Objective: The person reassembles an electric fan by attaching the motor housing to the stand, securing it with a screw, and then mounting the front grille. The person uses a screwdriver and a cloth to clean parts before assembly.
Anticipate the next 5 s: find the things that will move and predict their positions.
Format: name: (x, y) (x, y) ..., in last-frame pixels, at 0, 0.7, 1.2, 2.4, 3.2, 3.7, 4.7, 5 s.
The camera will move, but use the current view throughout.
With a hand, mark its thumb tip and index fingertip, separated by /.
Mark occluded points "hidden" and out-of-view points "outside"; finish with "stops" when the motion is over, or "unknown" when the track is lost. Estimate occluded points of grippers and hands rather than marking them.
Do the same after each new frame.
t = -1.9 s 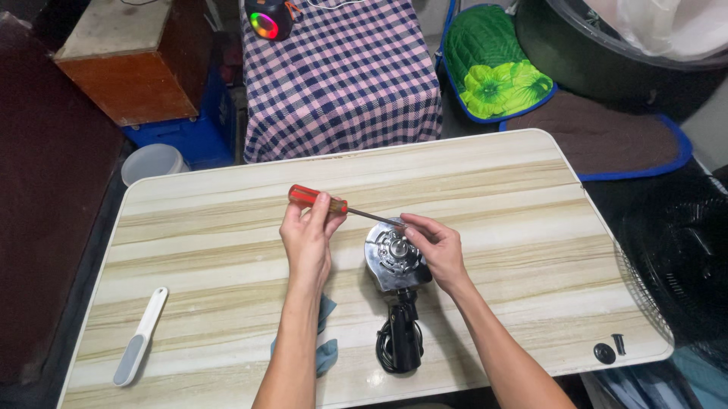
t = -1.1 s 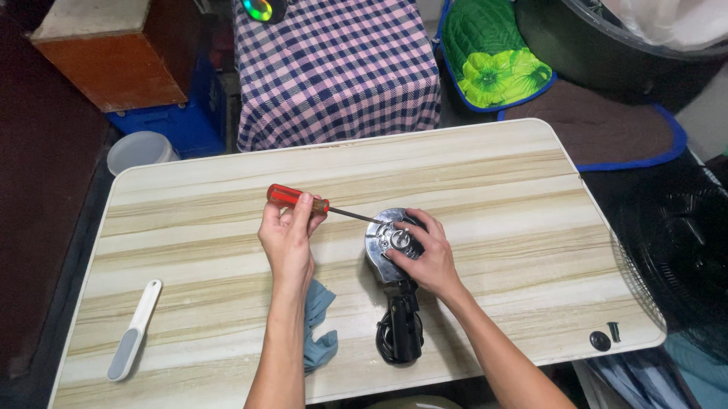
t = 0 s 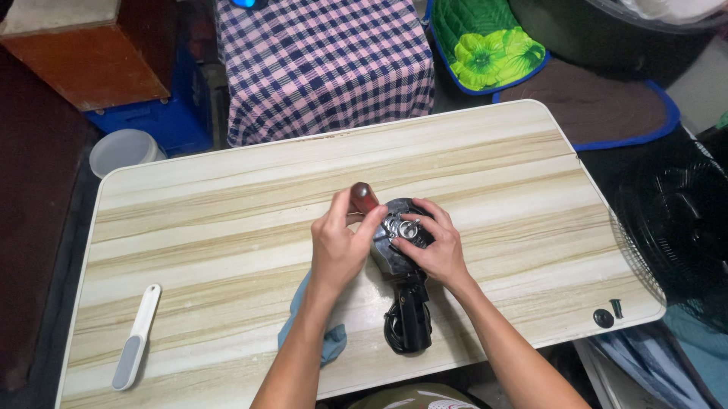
red-handled screwdriver: (366, 202) (417, 199) (424, 195) (441, 195) (440, 201) (427, 199) (432, 203) hidden
black fan motor housing with cord: (400, 259) (408, 267) (410, 258) (410, 256) (410, 258) (414, 259) (412, 264) (418, 265)
left hand: (381, 208)/(367, 194) (417, 205)/(413, 178) (414, 200)/(420, 183) (434, 201)/(427, 184) (439, 205)/(422, 187) (407, 196)/(417, 186) (433, 200)/(426, 185) (401, 196)/(406, 183)

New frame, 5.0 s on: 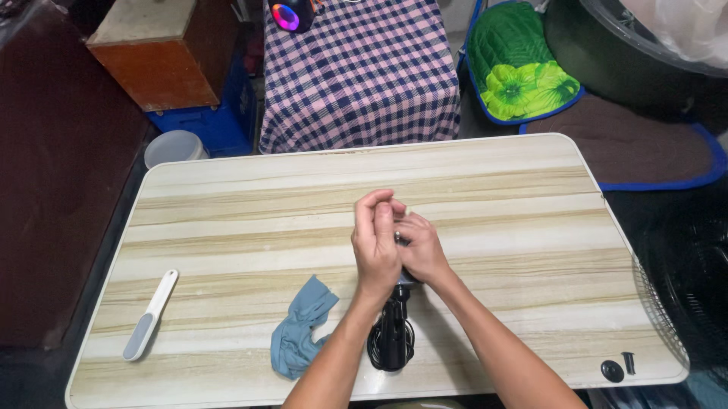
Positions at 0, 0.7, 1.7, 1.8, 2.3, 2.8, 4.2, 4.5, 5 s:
red-handled screwdriver: hidden hidden (313, 238) (314, 253) (253, 297) (235, 310) stops
black fan motor housing with cord: (404, 279) (393, 291) (400, 266) (400, 269) (405, 268) (386, 305) outside outside outside
left hand: (382, 207)/(389, 196) (374, 207)/(391, 227) (312, 250)/(302, 241) (310, 267)/(305, 257) (241, 319)/(240, 309) (337, 386)/(325, 374) outside outside outside
right hand: (384, 244)/(384, 230) (386, 257)/(393, 223) (373, 296)/(424, 277) (373, 297)/(413, 273) (390, 305)/(412, 278) (392, 357)/(394, 330) outside outside outside

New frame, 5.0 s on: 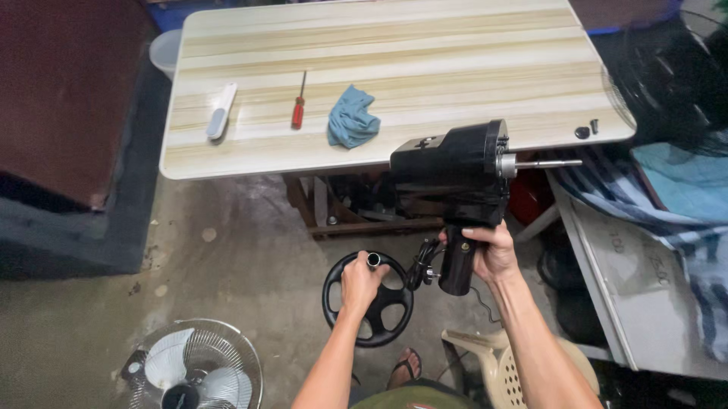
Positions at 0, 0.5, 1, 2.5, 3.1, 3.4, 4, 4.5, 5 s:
black fan motor housing with cord: (452, 180) (377, 188) (342, 175) (445, 185) (487, 223) (486, 219) (477, 231) (465, 237) (452, 256)
fan stand with round black base: (371, 293) (384, 306) stops
left hand: (384, 271)/(368, 267) (346, 219)/(316, 160) (301, 200)/(267, 151) (350, 262)/(343, 265) (365, 276)/(376, 273) (359, 284)/(373, 279) (373, 281)/(388, 284) (376, 273)/(400, 279) (366, 275)/(399, 276)
right hand: (465, 233)/(457, 209) (419, 242)/(399, 207) (358, 257)/(369, 237) (387, 241)/(387, 241) (423, 253)/(403, 251) (414, 255)/(403, 256) (416, 265)/(416, 265) (424, 264)/(418, 263) (415, 269)/(427, 266)

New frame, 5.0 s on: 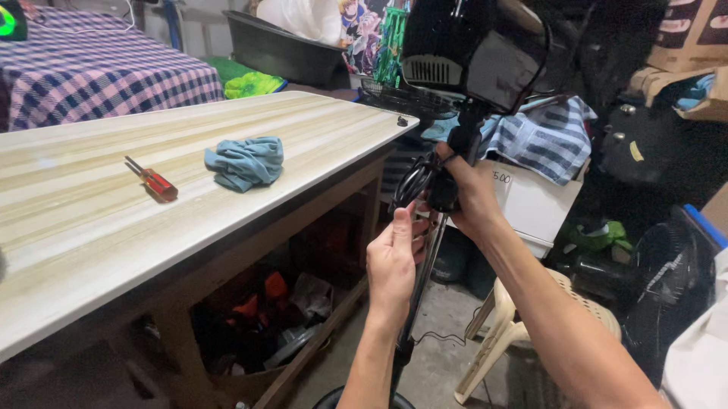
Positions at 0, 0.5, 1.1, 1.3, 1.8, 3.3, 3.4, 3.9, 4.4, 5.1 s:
black fan motor housing with cord: (475, 55) (477, 84) (468, 110) (465, 113) (474, 119) (470, 139) (475, 141) (490, 147) stops
left hand: (399, 212)/(421, 204) (389, 219)/(408, 205) (391, 218)/(413, 208) (393, 212)/(421, 213) (391, 212)/(410, 200) (442, 231)/(429, 235) (444, 229)/(431, 234) (450, 227)/(427, 253) (455, 221)/(424, 227) (458, 247)/(438, 228)
right hand: (440, 147)/(440, 153) (437, 159)/(435, 166) (444, 161)/(433, 179) (445, 161)/(439, 173) (445, 161)/(438, 175) (430, 192)/(427, 186) (456, 188)/(431, 190) (469, 189)/(436, 195) (471, 188)/(438, 191) (463, 201)/(433, 200)

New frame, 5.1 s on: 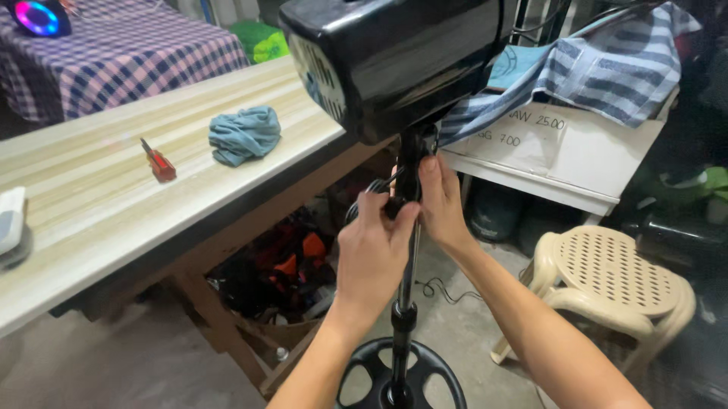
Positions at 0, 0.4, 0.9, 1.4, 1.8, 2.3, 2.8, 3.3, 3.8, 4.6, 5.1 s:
black fan motor housing with cord: (398, 66) (402, 75) (409, 76) (407, 58) (407, 58) (407, 58) (407, 58) (403, 47) stops
left hand: (419, 212)/(396, 190) (419, 209)/(389, 200) (421, 199)/(404, 179) (374, 189)/(373, 170) (369, 190)/(371, 162) (377, 199)/(372, 176) (382, 186)/(379, 198) (417, 194)/(398, 174) (412, 193)/(391, 176) (417, 201)/(400, 177) (411, 193)/(389, 178)
right hand: (432, 157)/(405, 160) (432, 156)/(404, 158) (433, 145)/(406, 153) (418, 186)/(418, 161) (407, 206)/(389, 178) (398, 213)/(397, 173) (402, 223)/(423, 176) (453, 140)/(410, 160) (449, 144)/(405, 162) (444, 148)/(404, 154) (445, 150)/(406, 153)

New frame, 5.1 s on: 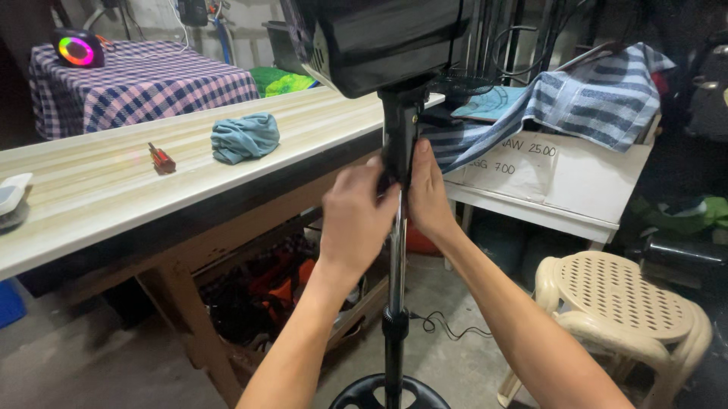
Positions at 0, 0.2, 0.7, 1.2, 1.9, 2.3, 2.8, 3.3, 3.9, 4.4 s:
black fan motor housing with cord: (378, 45) (375, 47) (377, 44) (373, 44) outside (346, 74) (326, 101) (239, 124) (184, 136) (174, 158)
fan stand with round black base: (395, 324) (395, 324) (395, 324) (395, 324) (395, 324) (395, 324) (354, 315) (348, 279) (312, 254) (331, 220)
left hand: (394, 180)/(374, 167) (393, 185)/(377, 164) (400, 182)/(374, 173) (390, 170)/(380, 180) (347, 134)/(340, 144) (310, 141)/(304, 123) (233, 93)/(272, 94) (129, 118)/(158, 125) (64, 160)/(99, 173) (224, 294)/(244, 286)
right hand: (427, 144)/(395, 151) (427, 145)/(396, 149) (426, 145)/(396, 153) (423, 148)/(394, 162) (422, 153)/(391, 167) (365, 218)/(381, 186) (371, 244)/(357, 219) (281, 237)/(273, 227) (242, 242)/(231, 233) (284, 190)/(259, 178)

